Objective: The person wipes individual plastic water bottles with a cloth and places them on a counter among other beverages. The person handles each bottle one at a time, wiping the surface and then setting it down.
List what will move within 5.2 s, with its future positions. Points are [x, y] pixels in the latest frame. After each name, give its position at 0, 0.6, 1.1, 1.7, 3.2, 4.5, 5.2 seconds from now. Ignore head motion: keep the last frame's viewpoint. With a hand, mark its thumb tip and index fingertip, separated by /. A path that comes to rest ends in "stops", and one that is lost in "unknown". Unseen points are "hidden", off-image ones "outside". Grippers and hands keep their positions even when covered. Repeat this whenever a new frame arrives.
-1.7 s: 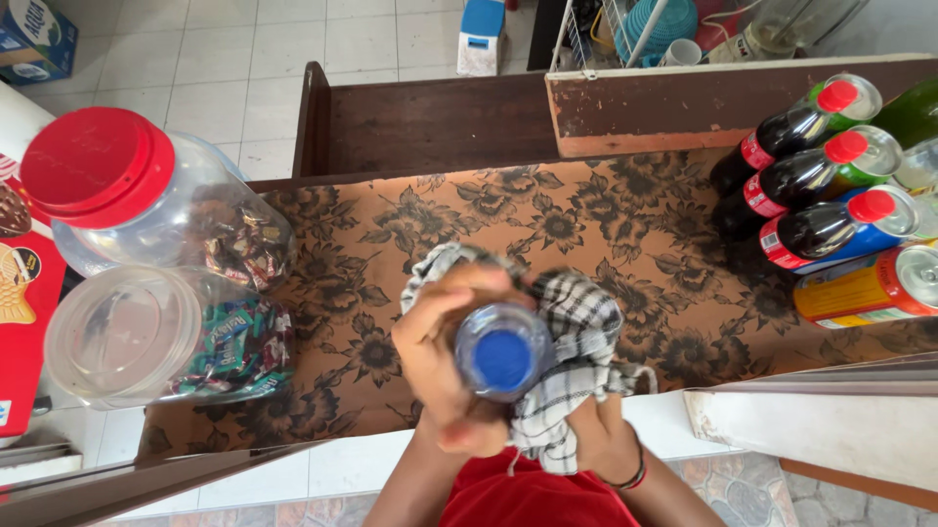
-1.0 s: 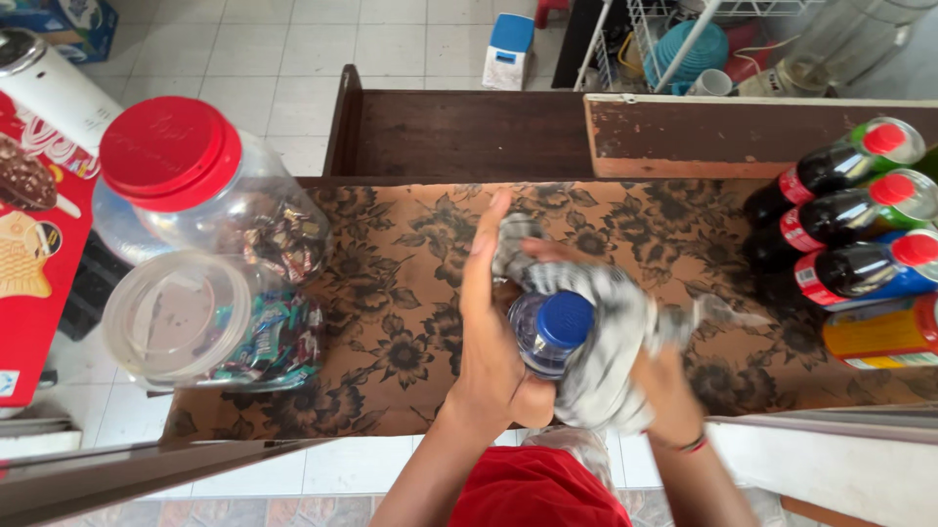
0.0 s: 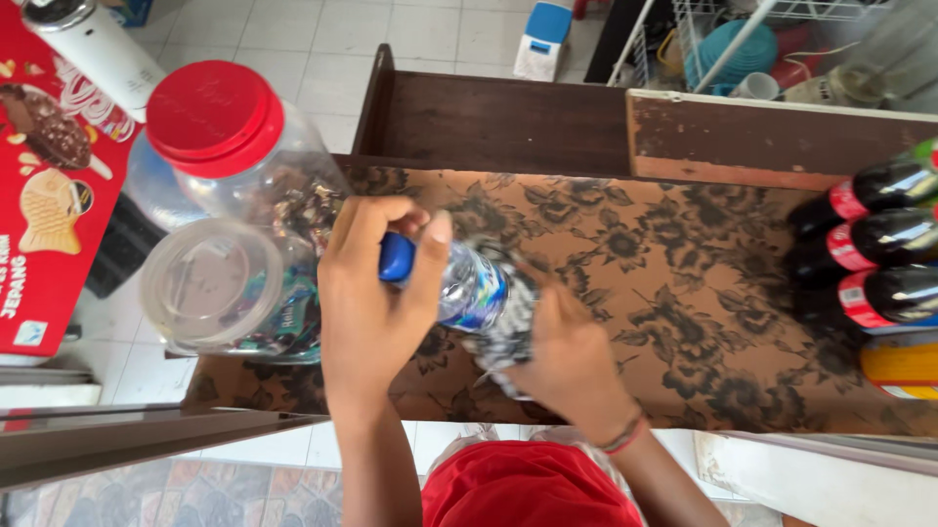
checkered cloth: [506, 329] [494, 330] [616, 284] [677, 268] stops
small water bottle with blue cap: [462, 288] [454, 312] [497, 309] [764, 416] outside outside outside
left hand: [449, 226]/[419, 219] [445, 286]/[407, 250] [548, 327]/[482, 255] [763, 403]/[760, 324] outside outside outside
right hand: [490, 351]/[536, 281] [496, 369]/[515, 284] [607, 313]/[647, 267] [828, 482]/[827, 401] outside outside outside

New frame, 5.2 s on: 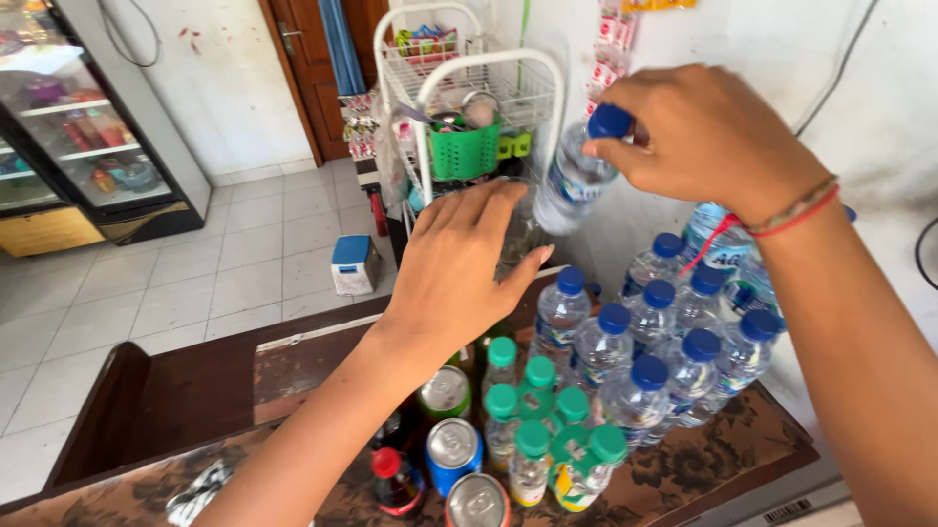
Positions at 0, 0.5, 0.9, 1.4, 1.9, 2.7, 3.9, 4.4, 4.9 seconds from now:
checkered cloth: [198, 495] [198, 495] [198, 495] [317, 523] outside outside outside outside outside
small water bottle with blue cap: [579, 173] [224, 345] outside outside outside outside outside outside outside
left hand: [543, 255]/[516, 185] [269, 383]/[155, 304] outside/[97, 526] outside/[178, 525] outside outside outside outside outside
right hand: [589, 154]/[609, 121] [296, 418]/[278, 306] outside/[296, 496] [376, 507]/[413, 465] outside outside outside outside outside

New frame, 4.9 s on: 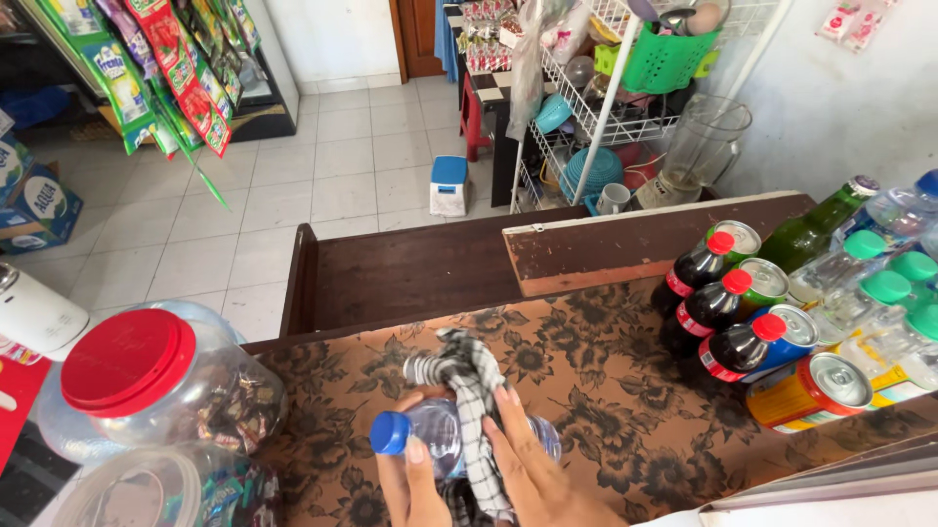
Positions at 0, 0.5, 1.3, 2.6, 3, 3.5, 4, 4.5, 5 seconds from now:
checkered cloth: [472, 410] [526, 453] [504, 422] [461, 420] [479, 401] [492, 420] [546, 415] [557, 421] [667, 235]
small water bottle with blue cap: [462, 438] [471, 436] [473, 433] [475, 412] [473, 401] [477, 398] [512, 397] [510, 402] [534, 407]
left hand: [413, 434]/[417, 399] [443, 434]/[449, 399] [463, 440]/[458, 398] [467, 412]/[475, 378] [450, 390]/[428, 351] [458, 386]/[448, 359] [487, 401]/[474, 374] [461, 404]/[456, 374] [473, 411]/[465, 383]
right hand: [495, 475]/[490, 412] [528, 496]/[528, 387] [509, 435]/[522, 392] [488, 454]/[521, 374] [451, 492]/[474, 394] [511, 450]/[525, 376] [527, 420]/[549, 354] [587, 418]/[582, 387] [680, 299]/[685, 274]

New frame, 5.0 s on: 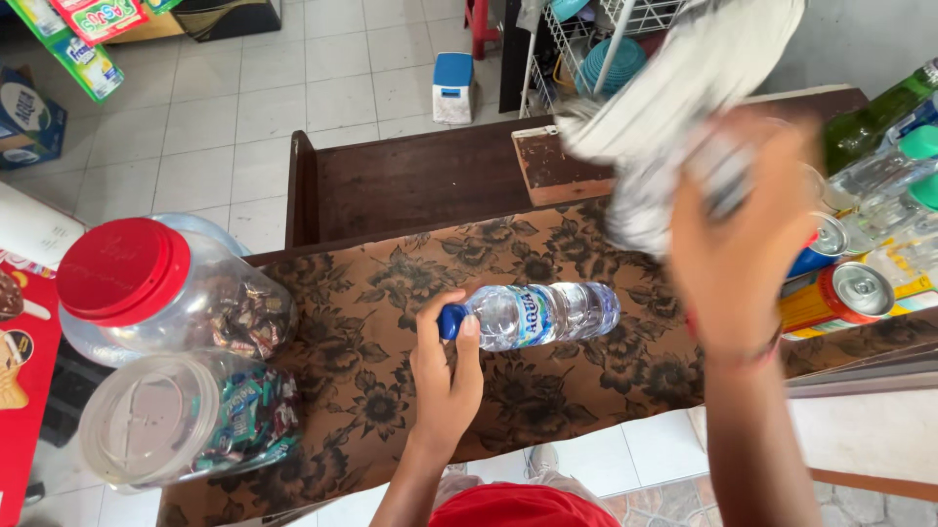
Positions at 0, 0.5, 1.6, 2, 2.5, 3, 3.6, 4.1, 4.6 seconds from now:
checkered cloth: [682, 117] [535, 296] [564, 297] [594, 304] [575, 299] [629, 340] [603, 341] [579, 309] [590, 339]
small water bottle with blue cap: [531, 315] [498, 331] [491, 329] [510, 321] [500, 316] [539, 313] [531, 335] [498, 340] [519, 332]
left hand: [469, 320]/[461, 294] [479, 334]/[466, 310] [482, 330]/[466, 300] [478, 328]/[465, 298] [501, 325]/[470, 290] [491, 318]/[474, 279] [498, 322]/[485, 300] [505, 336]/[503, 305] [487, 305]/[468, 291]
right hand: [689, 194]/[698, 163] [596, 302]/[583, 288] [484, 365]/[497, 285] [544, 325]/[546, 280] [519, 315]/[516, 273] [584, 285]/[570, 300] [572, 309]/[552, 291] [502, 367]/[514, 305] [564, 309]/[549, 299]

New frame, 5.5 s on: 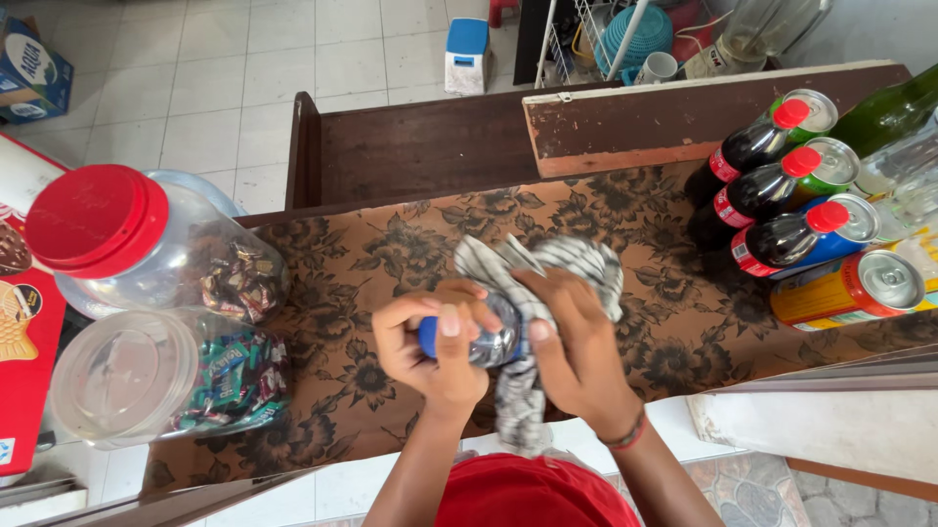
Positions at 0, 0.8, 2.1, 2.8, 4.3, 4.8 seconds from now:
checkered cloth: [542, 307] [521, 297] [509, 325] [533, 295] [544, 325] [576, 318]
small water bottle with blue cap: [491, 331] [460, 300] [452, 307] [470, 326] [475, 322] [483, 315]
left hand: [450, 311]/[432, 299] [428, 278]/[428, 263] [386, 318]/[415, 219] [478, 304]/[469, 279] [449, 295]/[429, 273] [446, 302]/[428, 281]
right hand: [536, 323]/[522, 272] [486, 302]/[485, 252] [487, 353]/[495, 281] [499, 325]/[493, 256] [523, 303]/[511, 274] [549, 302]/[537, 288]

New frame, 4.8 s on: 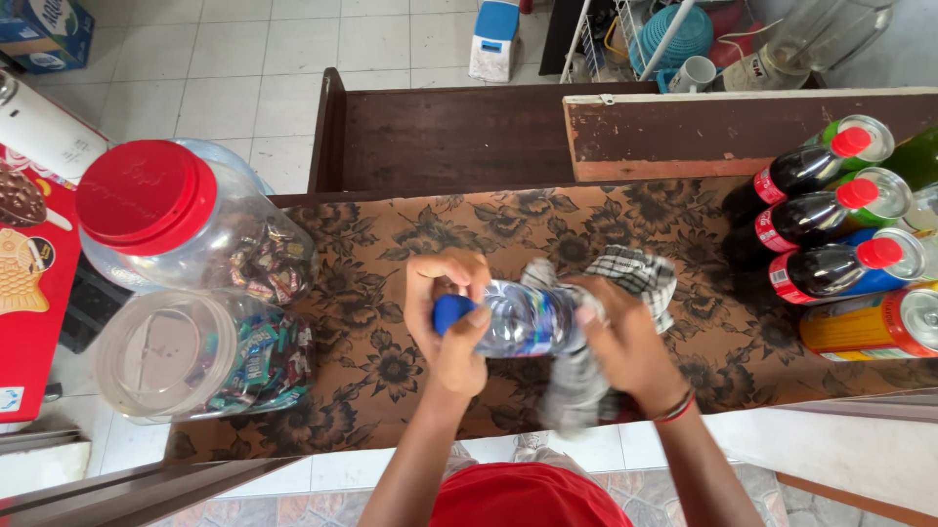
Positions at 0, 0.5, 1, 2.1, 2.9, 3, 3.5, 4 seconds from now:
checkered cloth: [604, 322] [571, 304] [634, 324] [530, 279] [530, 279] [530, 279] hidden hidden
small water bottle with blue cap: [520, 319] [517, 328] [500, 320] outside outside outside outside outside
left hand: [483, 303]/[464, 279] [496, 331]/[506, 291] [453, 288]/[440, 290] outside outside outside outside outside
right hand: [581, 306]/[566, 289] [520, 367]/[555, 271] [597, 307]/[597, 278] [914, 494]/outside outside outside outside outside

